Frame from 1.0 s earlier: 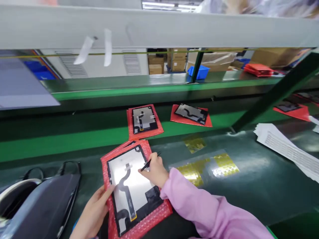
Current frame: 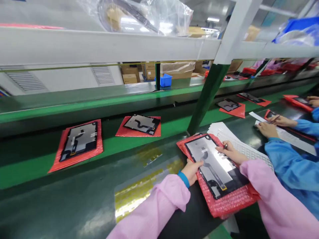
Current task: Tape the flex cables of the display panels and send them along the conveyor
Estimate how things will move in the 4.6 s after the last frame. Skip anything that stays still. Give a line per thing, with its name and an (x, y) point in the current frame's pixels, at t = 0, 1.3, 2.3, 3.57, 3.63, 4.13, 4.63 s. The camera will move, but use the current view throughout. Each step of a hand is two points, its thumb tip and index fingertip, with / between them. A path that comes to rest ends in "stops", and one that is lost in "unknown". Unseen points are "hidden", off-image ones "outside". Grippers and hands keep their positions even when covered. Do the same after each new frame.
stack of display panels in red sleeves: (215, 169) (208, 171) stops
display panel on red bubble sleeve: (142, 125) (88, 166) (92, 221) (98, 209) stops
black tweezers: (224, 147) (95, 178) (143, 190) (163, 200) (162, 199) (158, 151) (163, 142)
sheet of yellow tape pieces: (149, 155) (149, 155) (149, 155) (149, 155) (149, 155) (151, 156) (152, 145)
left hand: (199, 169)/(200, 163) (82, 169)/(94, 165) (76, 219)/(85, 205) outside outside/(93, 236) outside/(111, 230) outside/(109, 228)
right hand: (213, 145)/(224, 145) (90, 176)/(91, 172) (134, 191)/(141, 188) (151, 197)/(157, 199) (152, 196)/(156, 197) (152, 156)/(159, 148) (154, 144)/(164, 139)

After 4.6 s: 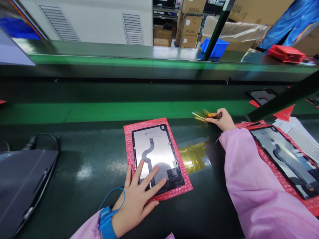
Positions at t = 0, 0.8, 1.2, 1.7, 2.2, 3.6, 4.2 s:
black tweezers: (217, 116) (221, 131) (224, 160) (231, 173) (223, 173) (185, 209) (183, 208)
sheet of yellow tape pieces: (203, 116) (208, 127) (202, 157) (203, 165) stops
left hand: (151, 195)/(165, 180) (151, 191)/(168, 181) (148, 203)/(166, 191) (189, 191)/(195, 180) (195, 192)/(198, 178) (141, 209)/(153, 203) (142, 207)/(153, 201)
right hand: (204, 116)/(219, 113) (208, 128)/(221, 126) (206, 156)/(219, 155) (230, 165)/(217, 163) (205, 168)/(211, 170) (165, 203)/(171, 209) (162, 205)/(168, 209)

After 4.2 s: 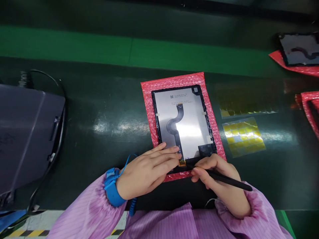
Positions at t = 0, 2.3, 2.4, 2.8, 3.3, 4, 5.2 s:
display panel on red bubble sleeve: (300, 51) (300, 51) (300, 51) (300, 51) (300, 51) (300, 51) (211, 57)
black tweezers: (224, 179) hidden outside (234, 149) (182, 121) (180, 116) (193, 30)
strip of white tape: hidden (56, 216) (144, 188) (182, 156) (166, 135) (166, 126) hidden
left hand: (168, 168)/(182, 164) outside/(60, 221) outside/(143, 209) (180, 192)/(182, 158) (157, 163)/(171, 150) (169, 156)/(171, 142) (153, 151)/(155, 136)

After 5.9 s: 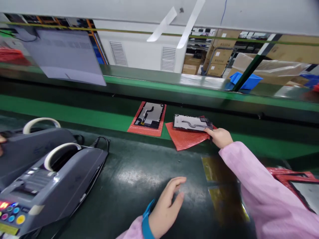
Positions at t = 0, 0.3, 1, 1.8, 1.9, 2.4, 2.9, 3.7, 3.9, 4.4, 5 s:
display panel on red bubble sleeve: (192, 125) (180, 166) (197, 188) (182, 187) stops
black tweezers: (208, 166) (203, 206) (228, 189) (247, 213) (248, 213) (261, 220) (259, 218) outside outside outside outside
right hand: (212, 136)/(203, 132) (190, 193)/(187, 186) (213, 178)/(221, 186) (234, 200)/(235, 203) (229, 200)/(237, 206) (242, 199)/(249, 211) (237, 199)/(246, 209) (236, 222)/outside (204, 231)/outside (190, 227)/outside (188, 226)/outside

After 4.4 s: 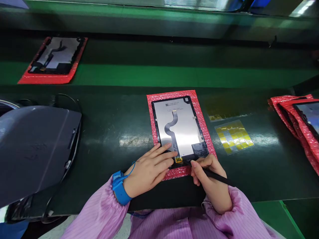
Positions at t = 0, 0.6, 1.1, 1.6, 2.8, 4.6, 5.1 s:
black tweezers: (210, 173) (210, 174) (215, 177) hidden (182, 126) hidden (240, 76)
strip of white tape: hidden hidden hidden outside (165, 132) hidden hidden
left hand: (168, 168)/(175, 164) (167, 168)/(177, 164) (177, 178)/(184, 162) outside (163, 156)/(169, 143) unknown
right hand: (192, 162)/(199, 171) (189, 162)/(196, 171) (200, 165)/(205, 170) unknown

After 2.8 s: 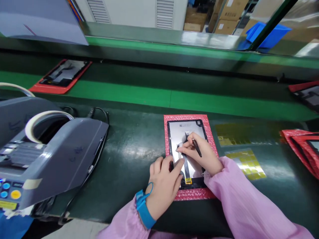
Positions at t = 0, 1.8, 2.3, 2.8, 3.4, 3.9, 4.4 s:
black tweezers: (196, 147) hidden (252, 106) (284, 176) (271, 193) (274, 196) (267, 192)
right hand: (178, 149)/(192, 147) (276, 89)/(288, 93) (249, 104)/(258, 106) (268, 165)/(262, 165) (262, 180)/(256, 175) (267, 181)/(260, 177) (260, 178)/(254, 175)

